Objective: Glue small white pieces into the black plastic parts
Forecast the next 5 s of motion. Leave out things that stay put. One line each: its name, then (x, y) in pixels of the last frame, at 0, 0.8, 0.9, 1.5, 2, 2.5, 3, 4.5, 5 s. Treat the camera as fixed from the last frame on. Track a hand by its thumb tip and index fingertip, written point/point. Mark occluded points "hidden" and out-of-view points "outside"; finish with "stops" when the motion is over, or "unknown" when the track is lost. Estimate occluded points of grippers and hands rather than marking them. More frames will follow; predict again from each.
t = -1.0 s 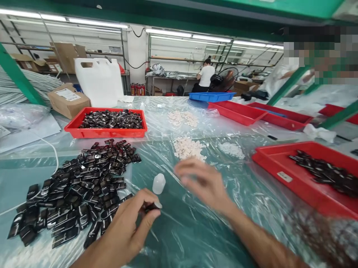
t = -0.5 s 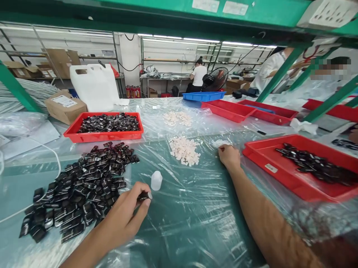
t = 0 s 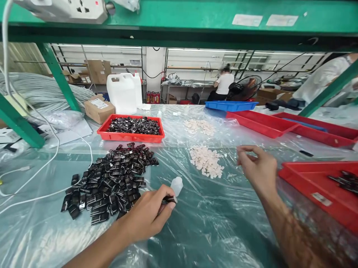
black plastic part: (169, 199) (171, 201) (171, 201) (174, 204) (174, 205) (177, 208) (178, 215) (152, 162) hidden
small white piece: (175, 199) (177, 201) (177, 202) (180, 204) (180, 205) (182, 208) (182, 214) hidden hidden
left hand: (172, 205)/(172, 200) (173, 207)/(174, 201) (173, 207)/(174, 201) (178, 212)/(178, 208) (178, 210)/(180, 208) (181, 213)/(184, 212) (179, 220)/(179, 226) (151, 166)/(154, 161) unknown
right hand: (237, 152)/(234, 154) (196, 179)/(200, 181) (196, 179)/(200, 181) (182, 207)/(180, 206) (182, 206)/(183, 208) (185, 210)/(185, 211) (185, 216)/(186, 213) (183, 171)/(184, 170) (181, 174)/(182, 172)

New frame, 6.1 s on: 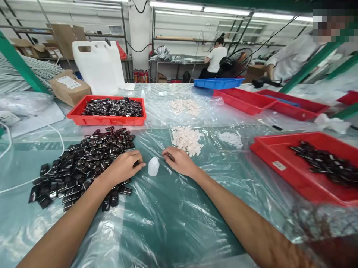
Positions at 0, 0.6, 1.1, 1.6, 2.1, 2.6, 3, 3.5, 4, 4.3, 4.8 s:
translucent glue bottle: (153, 167) (153, 167) (153, 170) (158, 165) (159, 166) (161, 168) (164, 173) (164, 174) (164, 177) (166, 178) (168, 162)
black plastic part: (137, 163) (138, 157) (139, 155) (136, 164) (135, 164) (137, 167) (140, 169) (141, 170) (141, 169) (140, 170) (138, 169)
left hand: (144, 163)/(142, 163) (139, 158)/(145, 150) (143, 157)/(145, 155) (136, 167)/(142, 161) (137, 168)/(141, 164) (139, 169)/(142, 165) (140, 171)/(144, 167) (139, 172)/(144, 168) (139, 172)/(143, 167) (138, 171)/(142, 167) (136, 172)/(143, 170)
right hand: (166, 157)/(163, 158) (168, 158)/(162, 158) (149, 177)/(152, 168) (154, 173)/(150, 158) (154, 172)/(153, 163) (156, 174)/(155, 161) (158, 179)/(155, 171) (161, 178)/(156, 173) (158, 180)/(152, 172) (158, 182)/(153, 173) (162, 160)/(165, 157)

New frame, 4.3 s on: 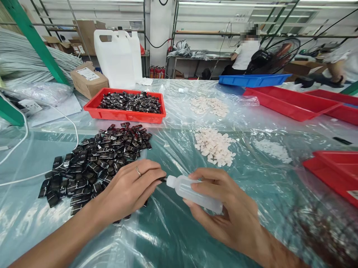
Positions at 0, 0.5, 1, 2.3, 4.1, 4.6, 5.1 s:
translucent glue bottle: (195, 194) (196, 171) (196, 175) (200, 198) (171, 178) stops
black plastic part: (163, 179) (159, 177) (161, 181) (163, 187) hidden hidden (171, 209)
small white piece: hidden hidden hidden hidden hidden (194, 190) (185, 210)
left hand: (160, 181)/(165, 175) (157, 182)/(165, 179) (167, 186)/(165, 180) (163, 186)/(165, 186) unknown
right hand: (186, 200)/(187, 191) (195, 170)/(194, 165) (192, 185)/(195, 170) (198, 198)/(192, 197) (207, 151)/(212, 152) (199, 194)/(199, 192) (185, 215)/(189, 220)

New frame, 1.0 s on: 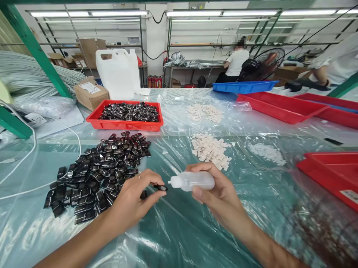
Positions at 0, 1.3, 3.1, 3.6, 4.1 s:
translucent glue bottle: (192, 181) (196, 203) (170, 185) stops
black plastic part: (160, 188) (162, 193) hidden hidden (170, 215)
small white piece: hidden hidden hidden (189, 195) (181, 214)
right hand: (188, 190)/(190, 176) (194, 202)/(188, 201) (204, 157)/(209, 158) (194, 199)/(193, 196) (182, 218)/(185, 222)

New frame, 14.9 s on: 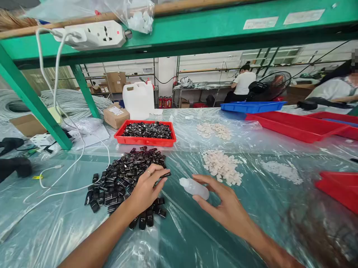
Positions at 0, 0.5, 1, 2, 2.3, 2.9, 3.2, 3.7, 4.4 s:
translucent glue bottle: (195, 188) (195, 189) (204, 201) (213, 208) (212, 215) (215, 191) (210, 188) (211, 189) (211, 208)
black plastic part: hidden (173, 180) (177, 186) (181, 190) (181, 190) (172, 186) (172, 186) (178, 191) (177, 192)
right hand: (194, 193)/(190, 180) (197, 194)/(193, 184) (202, 202)/(198, 190) (209, 214)/(206, 198) (211, 231)/(205, 210) (210, 187)/(214, 183) (211, 180)/(209, 182) (207, 187)/(211, 184) (202, 213)/(208, 196)

